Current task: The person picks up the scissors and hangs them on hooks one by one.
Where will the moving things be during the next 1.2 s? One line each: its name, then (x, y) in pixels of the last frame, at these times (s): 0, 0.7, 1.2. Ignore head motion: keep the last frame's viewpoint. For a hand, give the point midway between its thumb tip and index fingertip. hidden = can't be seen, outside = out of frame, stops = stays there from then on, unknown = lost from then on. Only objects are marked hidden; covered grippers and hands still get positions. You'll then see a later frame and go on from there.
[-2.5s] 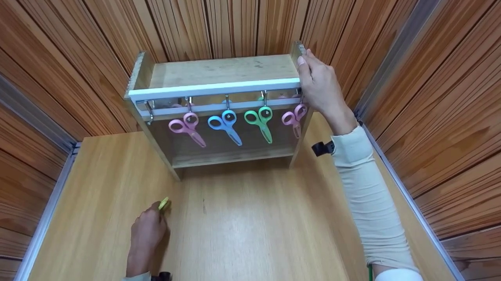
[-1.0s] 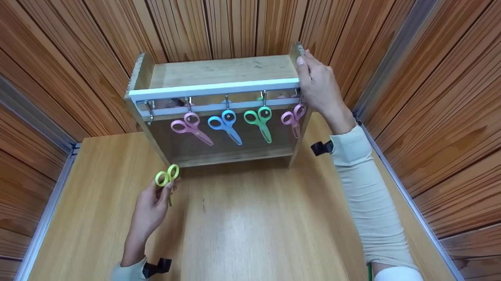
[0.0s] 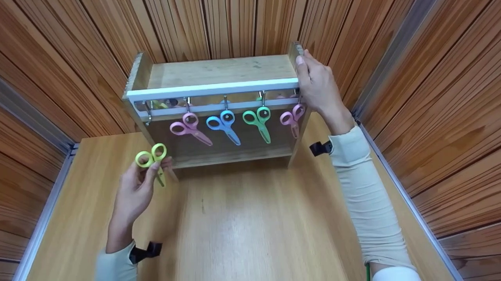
yellow scissors: (155, 163) (144, 142) (149, 138)
left hand: (165, 161) (154, 137) (159, 133)

